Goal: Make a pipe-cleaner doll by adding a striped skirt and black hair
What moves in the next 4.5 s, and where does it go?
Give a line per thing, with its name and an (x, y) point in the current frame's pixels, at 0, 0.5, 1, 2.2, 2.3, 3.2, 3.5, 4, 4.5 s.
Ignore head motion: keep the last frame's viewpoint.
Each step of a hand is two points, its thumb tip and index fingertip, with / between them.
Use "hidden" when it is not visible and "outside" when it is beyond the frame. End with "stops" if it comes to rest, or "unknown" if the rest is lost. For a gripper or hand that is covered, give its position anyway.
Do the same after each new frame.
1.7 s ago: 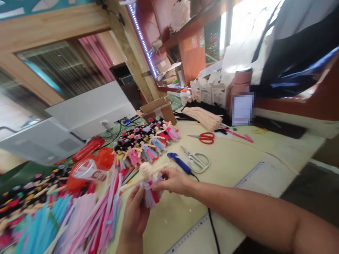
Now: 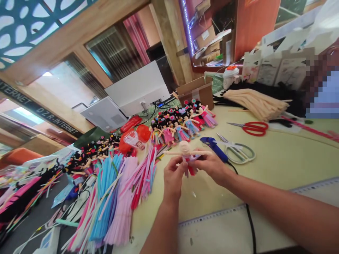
pipe-cleaner doll with striped skirt and bare cream head: (188, 157) (182, 159) (182, 158) (180, 166) (180, 168) (188, 179) (191, 184) (194, 187) (194, 187)
right hand: (187, 165)/(191, 163) (187, 166)/(188, 161) (186, 166)/(187, 159) (194, 165)/(191, 165) (195, 164)/(191, 165) (197, 166)/(198, 172) (198, 170)/(199, 175) (199, 177)/(202, 175) (199, 179)/(198, 179)

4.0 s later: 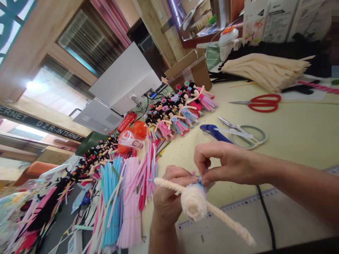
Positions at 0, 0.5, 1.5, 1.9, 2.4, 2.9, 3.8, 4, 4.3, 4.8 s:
pipe-cleaner doll with striped skirt and bare cream head: (195, 195) (195, 195) (204, 206) (209, 210) (193, 177) (186, 170) (186, 161) (186, 158) (185, 157) (182, 157)
left hand: (197, 192)/(199, 180) (195, 196)/(194, 187) (204, 202)/(199, 193) (208, 204)/(202, 196) (193, 179)/(190, 175) (189, 168)/(180, 158) (187, 167)/(183, 157) (187, 163)/(185, 153) (186, 162)/(187, 153) (180, 159)/(182, 155)
right hand: (200, 180)/(204, 178) (200, 183)/(199, 183) (202, 189)/(204, 187) (204, 193)/(204, 185) (194, 170)/(192, 172) (190, 176)/(189, 166) (185, 167)/(188, 163) (185, 163)/(185, 160) (186, 160)/(189, 156) (186, 160)/(189, 159)

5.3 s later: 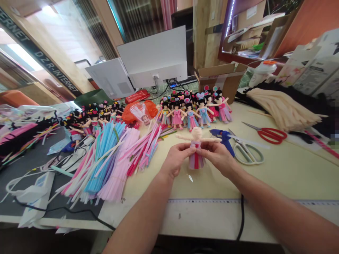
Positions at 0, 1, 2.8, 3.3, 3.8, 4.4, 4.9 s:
pipe-cleaner doll with striped skirt and bare cream head: (197, 147) (195, 149) hidden hidden (185, 137) (182, 140) (188, 146)
right hand: (195, 149)/(194, 148) (192, 156)/(198, 151) outside outside outside (188, 141)/(185, 142) (186, 149)/(189, 146)

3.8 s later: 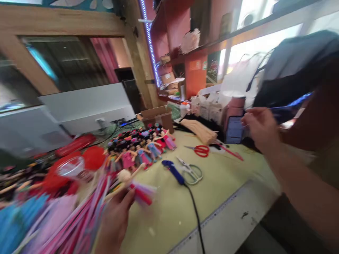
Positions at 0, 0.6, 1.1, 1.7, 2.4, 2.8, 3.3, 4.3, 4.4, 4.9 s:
pipe-cleaner doll with striped skirt and bare cream head: (133, 186) (130, 192) (139, 195) (142, 195) (145, 189) (147, 183) (147, 183) (145, 189) (144, 189) (142, 194)
left hand: (137, 190)/(134, 188) (131, 195)/(133, 190) (141, 196)/(142, 192) (142, 197)/(144, 194) (137, 196)/(135, 200) (138, 205)/(135, 207) (144, 202)/(141, 202) (137, 195)/(138, 196) stops
right hand: (240, 116)/(239, 114) (136, 191)/(136, 192) (135, 202)/(142, 193) (138, 197)/(143, 198) (139, 194)/(142, 194) (143, 188)/(145, 187) (141, 190)/(145, 188) (139, 193)/(142, 193) (138, 195)/(141, 194) (137, 196)/(139, 201)

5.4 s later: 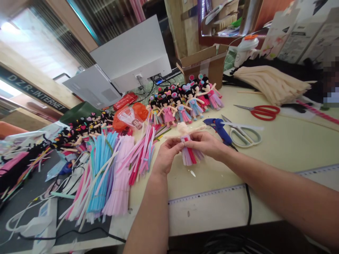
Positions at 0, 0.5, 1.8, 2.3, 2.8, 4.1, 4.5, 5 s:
pipe-cleaner doll with striped skirt and bare cream head: (186, 142) (184, 141) (171, 136) (168, 135) (161, 136) (153, 131) stops
white-handled scissors: (242, 133) (242, 133) (242, 133) (243, 132) (244, 131) (197, 142) (201, 143) (200, 145)
left hand: (185, 144)/(182, 142) (188, 146)/(185, 138) (175, 137)/(171, 140) (171, 136)/(167, 138) (163, 136)/(160, 138) (158, 131)/(156, 132) (157, 132)/(153, 133) (157, 132)/(152, 131)
right hand: (182, 144)/(183, 146) (184, 142)/(185, 139) (189, 141)/(186, 138) unknown

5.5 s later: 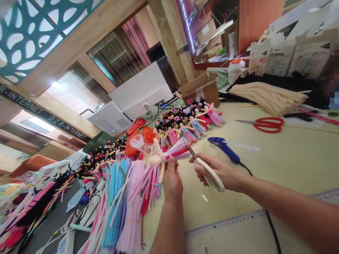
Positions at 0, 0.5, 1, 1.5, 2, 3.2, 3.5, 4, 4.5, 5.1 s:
pipe-cleaner doll with striped skirt and bare cream head: (166, 157) (169, 157) (169, 157) (169, 157) (170, 157) (172, 156) (172, 156) (160, 156) (158, 157) (162, 158)
white-handled scissors: (203, 167) (205, 164) (204, 164) (204, 163) (205, 162) (207, 161) (208, 160) (201, 167) (197, 175) (197, 175)
left hand: (171, 157)/(167, 158) (174, 157)/(170, 158) (173, 157)/(169, 157) (173, 156)/(170, 156) (175, 156)/(170, 156) (178, 157)/(172, 157) (178, 157)/(172, 157) (164, 155)/(163, 157) (161, 156)/(162, 157) (164, 155)/(164, 157)
right hand: (191, 165)/(191, 166) (192, 161)/(192, 164) (191, 161)/(194, 166) (190, 160)/(196, 167) (190, 160)/(196, 166) (193, 156)/(200, 164) (193, 155)/(200, 163) (190, 166)/(192, 169) (187, 174)/(189, 175) (187, 175)/(188, 173)

